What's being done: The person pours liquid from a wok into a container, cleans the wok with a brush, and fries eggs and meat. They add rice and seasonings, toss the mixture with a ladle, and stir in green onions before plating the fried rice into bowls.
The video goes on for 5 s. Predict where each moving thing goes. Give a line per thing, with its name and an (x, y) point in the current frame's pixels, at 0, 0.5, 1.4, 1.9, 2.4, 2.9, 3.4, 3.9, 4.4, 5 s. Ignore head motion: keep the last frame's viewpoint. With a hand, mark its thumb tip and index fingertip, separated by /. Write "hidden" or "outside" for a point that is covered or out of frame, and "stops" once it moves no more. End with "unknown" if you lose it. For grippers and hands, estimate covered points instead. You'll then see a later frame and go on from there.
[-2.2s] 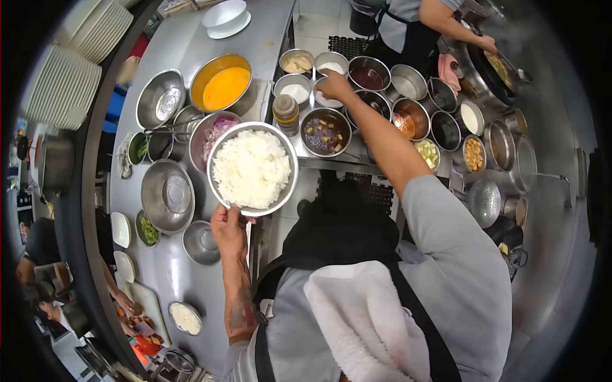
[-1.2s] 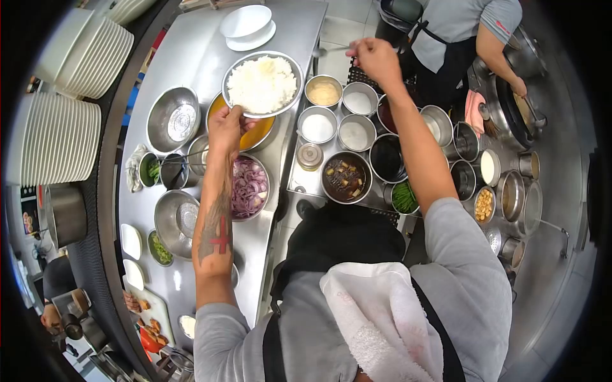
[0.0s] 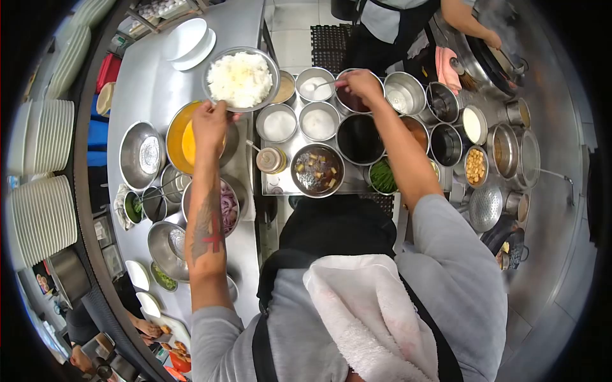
steel rice bowl: (241, 79) (253, 74) (184, 120) (197, 123) (202, 181) (237, 340) hidden hidden hidden hidden
small metal seasoning spoon: (324, 84) (325, 85) (262, 98) (282, 121) hidden hidden hidden hidden hidden hidden
long metal ladle with wooden handle: hidden hidden hidden hidden hidden hidden (493, 315) (489, 319) (494, 311) (492, 330)
large black wok: (507, 246) (507, 246) (507, 246) (507, 246) (507, 246) (507, 246) (507, 246) (507, 246) (497, 268) (493, 266)
small beige cloth: hidden hidden hidden hidden hidden hidden (470, 273) (462, 251) (482, 284) (474, 286)
left hand: (224, 98)/(228, 101) (236, 91)/(242, 93) (174, 146)/(179, 144) (182, 151)/(186, 147) (190, 212)/(197, 204) (250, 340)/(252, 338) (378, 277)/(381, 269) (460, 249)/(461, 236) (490, 282)/(489, 283) (482, 287)/(480, 291)
right hand: (344, 73)/(338, 75) (344, 73)/(338, 76) (299, 77)/(291, 82) (297, 107)/(295, 107) (311, 106)/(318, 91) (345, 137)/(348, 119) (483, 292)/(493, 290) (467, 331)/(469, 326) (473, 323)/(474, 319) (473, 342)/(478, 336)

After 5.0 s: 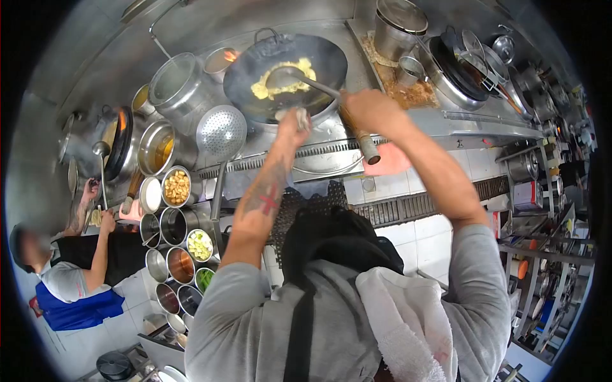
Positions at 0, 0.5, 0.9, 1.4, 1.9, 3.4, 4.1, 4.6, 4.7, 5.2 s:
steel rice bowl: hidden hidden hidden hidden outside (268, 52) (406, 82) outside outside outside
steel rice bowl: outside outside outside outside outside outside outside outside outside (394, 361)
long metal ladle with wooden handle: (318, 86) (324, 70) (299, 91) (324, 75) (313, 111) (366, 70) (500, 187) outside outside (486, 364)
small beige cloth: (298, 118) (288, 111) (246, 172) (251, 179) stops
left hand: (293, 107)/(300, 107) (280, 101)/(286, 102) (248, 163)/(236, 170) (367, 187)/(359, 179) (279, 301)/(280, 296) (247, 65)/(247, 68) (373, 71)/(373, 73) (433, 353)/(431, 350) (421, 369)/(418, 363) (394, 350)/(392, 350)
right hand: (362, 105)/(353, 94) (367, 115)/(366, 100) (334, 115)/(333, 111) (355, 107)/(350, 96) (327, 124)/(332, 99) (384, 129)/(377, 119) (449, 242)/(442, 218) outside outside (430, 371)/(438, 360)

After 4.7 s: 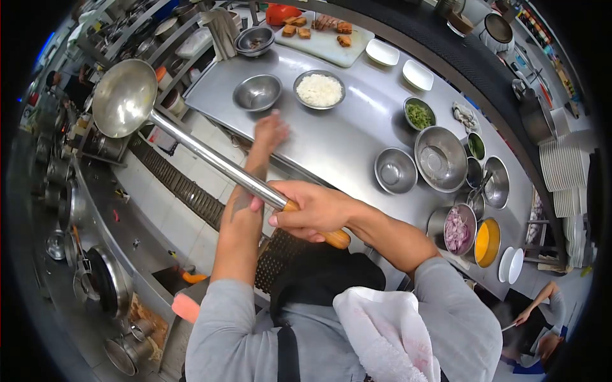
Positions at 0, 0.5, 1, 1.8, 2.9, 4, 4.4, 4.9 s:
steel rice bowl: (319, 90) (298, 140) outside outside (390, 344) (366, 110) stops
long metal ladle with wooden handle: (201, 151) (143, 198) outside outside (211, 380) (212, 378) outside outside
sauce bottle with yellow label: (448, 272) (448, 272) (448, 272) (448, 272) (448, 272) (455, 274) outside outside
left hand: (275, 111)/(276, 115) (286, 164)/(289, 164) outside outside (394, 310)/(391, 310) (444, 275)/(456, 257) (408, 370)/(428, 377) outside
right hand: (274, 222)/(258, 211) (212, 235)/(203, 228) outside outside (201, 377)/(193, 381) (207, 359)/(199, 355) outside/(188, 379) (172, 362)/(172, 362)

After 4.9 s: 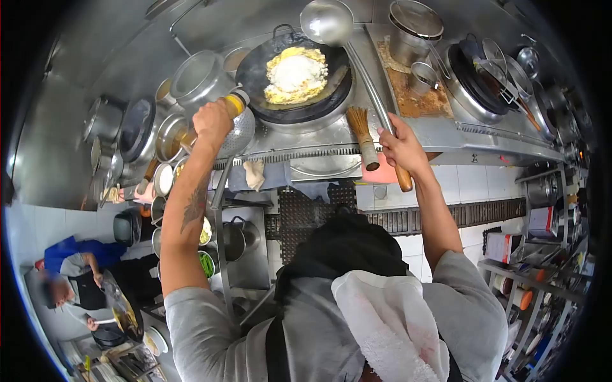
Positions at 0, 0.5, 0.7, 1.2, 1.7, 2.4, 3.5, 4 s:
long metal ladle with wooden handle: (361, 74) (307, 78) (307, 85) (314, 94) (310, 65) (282, 73) (289, 95) (283, 88)
small beige cloth: (254, 175) (254, 175) (254, 175) (254, 175) (254, 170) (299, 111) (291, 139) (299, 143)
sauce bottle with yellow label: (222, 113) (191, 230) (163, 330) (186, 347) (191, 328) hidden hidden hidden
left hand: (224, 116)/(219, 107) (219, 213)/(210, 205) (200, 301)/(192, 304) (196, 328)/(195, 342) (248, 171)/(237, 170) (282, 97)/(288, 98) (283, 130)/(286, 131) (290, 130)/(294, 130)
right hand: (379, 129)/(378, 119) (337, 100)/(340, 94) (321, 94)/(324, 93) (334, 114)/(336, 109) (339, 108)/(341, 89) (307, 96)/(306, 81) (352, 136)/(331, 108) (323, 125)/(314, 108)

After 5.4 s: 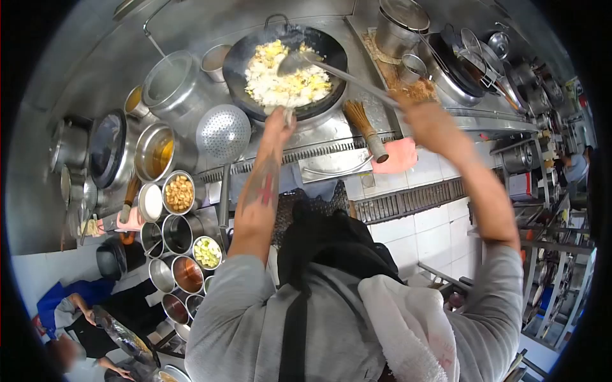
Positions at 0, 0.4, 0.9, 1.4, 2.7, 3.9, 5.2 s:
long metal ladle with wooden handle: (342, 75) (330, 90) (340, 89) (344, 2) (279, 45) (321, 23) (323, 91)
large black wok: (285, 73) (290, 73) (288, 75) (276, 72) (283, 61) (285, 60) (294, 90)
small beige cloth: (284, 115) (300, 132) (297, 113) (296, 110) (294, 111) (292, 111) (309, 160)
left hand: (285, 107)/(287, 107) (299, 121)/(304, 121) (293, 108)/(299, 108) (291, 99)/(295, 100) (292, 100)/(297, 100) (291, 101)/(296, 101) (306, 146)/(311, 147)
right hand: (413, 119)/(399, 94) (385, 119)/(372, 101) (412, 100)/(388, 88) (390, 70)/(375, 54) outside outside (327, 72)/(327, 92)

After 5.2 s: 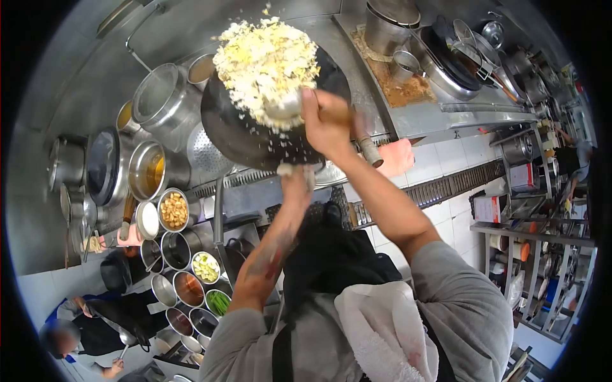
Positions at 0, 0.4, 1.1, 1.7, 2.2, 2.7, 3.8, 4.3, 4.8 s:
long metal ladle with wooden handle: (301, 107) (291, 107) (270, 74) (258, 57) (252, 58) (251, 51) (257, 44) (296, 43) (284, 74)
large black wok: (275, 103) (270, 97) (263, 86) (257, 77) (257, 77) (257, 77) (262, 76) (268, 74) (258, 85)
small beige cloth: (298, 173) (293, 163) (273, 177) (256, 191) (266, 175) (288, 117) (280, 121) (282, 121) (289, 135)

